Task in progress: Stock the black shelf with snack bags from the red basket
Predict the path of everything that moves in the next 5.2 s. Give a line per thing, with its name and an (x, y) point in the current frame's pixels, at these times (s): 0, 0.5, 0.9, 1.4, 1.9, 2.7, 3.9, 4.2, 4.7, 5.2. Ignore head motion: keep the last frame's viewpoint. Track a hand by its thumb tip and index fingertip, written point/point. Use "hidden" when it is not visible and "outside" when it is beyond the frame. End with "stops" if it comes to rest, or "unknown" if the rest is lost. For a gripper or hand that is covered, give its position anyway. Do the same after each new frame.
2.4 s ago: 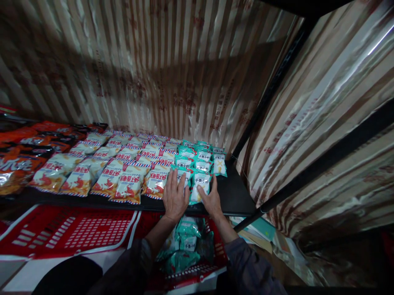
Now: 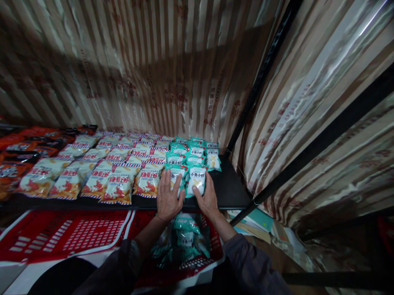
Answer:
left hand: (182, 189)/(181, 174) (178, 188)/(175, 172) (188, 165)/(186, 150) (182, 149)/(180, 149) (187, 150)/(185, 152) (185, 146)/(181, 154) (188, 145)/(186, 147) (188, 146)/(187, 148) (187, 145)/(185, 150) (187, 140)/(185, 141)
right hand: (196, 187)/(206, 172) (207, 181)/(212, 170) unknown

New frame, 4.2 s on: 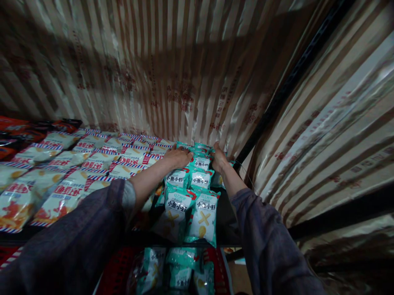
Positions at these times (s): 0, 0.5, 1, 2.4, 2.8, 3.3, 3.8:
left hand: (192, 155)/(190, 156) (190, 154)/(188, 159) (192, 148)/(189, 148) (181, 218)/(176, 198) (180, 217)/(175, 197) (182, 217)/(180, 197) (181, 225)/(174, 202)
right hand: (217, 141)/(208, 145) (215, 142)/(206, 145) (216, 136)/(213, 134) (198, 215)/(205, 194) (196, 217)/(202, 195) (196, 215)/(204, 193) (197, 221)/(211, 198)

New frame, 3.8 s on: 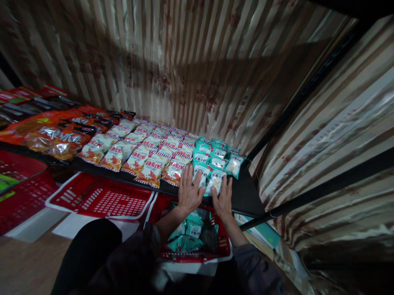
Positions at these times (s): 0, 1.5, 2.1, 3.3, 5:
teal and white snack bag: (177, 230) (177, 230) (177, 230) (177, 230) (176, 217)
right hand: (213, 188)/(225, 176) (216, 189)/(217, 178) (213, 189)/(217, 177) (213, 190)/(218, 177) (180, 228)/(175, 223)

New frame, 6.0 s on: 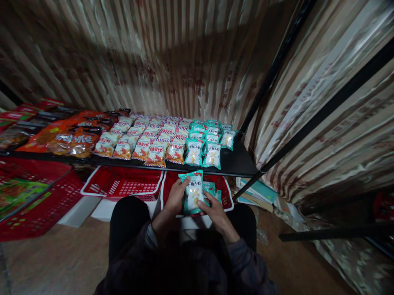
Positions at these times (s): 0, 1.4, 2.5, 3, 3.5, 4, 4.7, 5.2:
teal and white snack bag: (193, 193) (202, 180) (205, 184) (208, 185) (207, 180) (204, 169) (204, 172) (202, 174)
left hand: (192, 177)/(191, 181) (199, 156)/(196, 162) (203, 176)/(204, 174) (209, 185)/(206, 179) (207, 179)/(204, 175) (205, 167)/(202, 165) (204, 167)/(201, 167) (200, 169)/(198, 168)
right hand: (197, 201)/(198, 190) (202, 193)/(205, 180) (218, 169)/(218, 169) (219, 167)/(220, 168) (222, 171)/(219, 167) (215, 183)/(215, 182) (214, 185)/(216, 186) (214, 186)/(219, 187)

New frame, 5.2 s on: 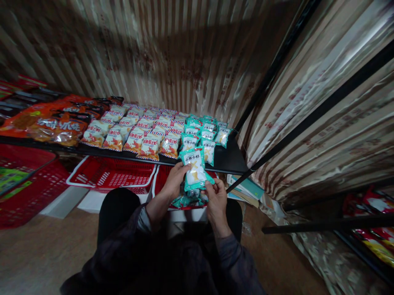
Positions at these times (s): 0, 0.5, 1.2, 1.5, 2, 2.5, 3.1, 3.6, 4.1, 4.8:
teal and white snack bag: (195, 169) (193, 173) (189, 173) (189, 172) (193, 173) stops
left hand: (193, 164)/(191, 163) (188, 164)/(188, 163) (183, 155)/(183, 162) (182, 156)/(181, 160) (184, 158)/(184, 162) (189, 158)/(186, 161) (198, 159)/(192, 160) (196, 159)/(191, 159) (188, 157)/(186, 159) (186, 155)/(184, 155)
right hand: (206, 181)/(210, 182) (196, 191)/(187, 190) (189, 196)/(183, 192) (196, 191)/(195, 196) (197, 189)/(200, 195) (200, 191)/(202, 192) (201, 193)/(203, 193) (208, 189)/(208, 192) (206, 190)/(205, 198) (207, 187)/(208, 189)

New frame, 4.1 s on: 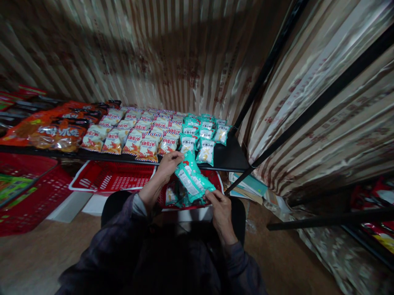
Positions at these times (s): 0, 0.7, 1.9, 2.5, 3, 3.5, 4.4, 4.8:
teal and white snack bag: (193, 178) (193, 175) (201, 179) (203, 181) (201, 177) (198, 173) (197, 174) (200, 173)
left hand: (186, 158)/(184, 159) (184, 155)/(181, 156) (191, 160)/(189, 161) (195, 163)/(192, 160) (191, 167)/(190, 162) (187, 163)/(183, 162) (186, 158)/(183, 160) (192, 162)/(191, 161)
right hand: (205, 190)/(204, 198) (206, 187)/(207, 189) (219, 188)/(219, 190) (223, 188)/(221, 187) (218, 188)/(217, 181) (210, 189)/(211, 186) (208, 187)/(211, 192) (208, 187)/(211, 192)

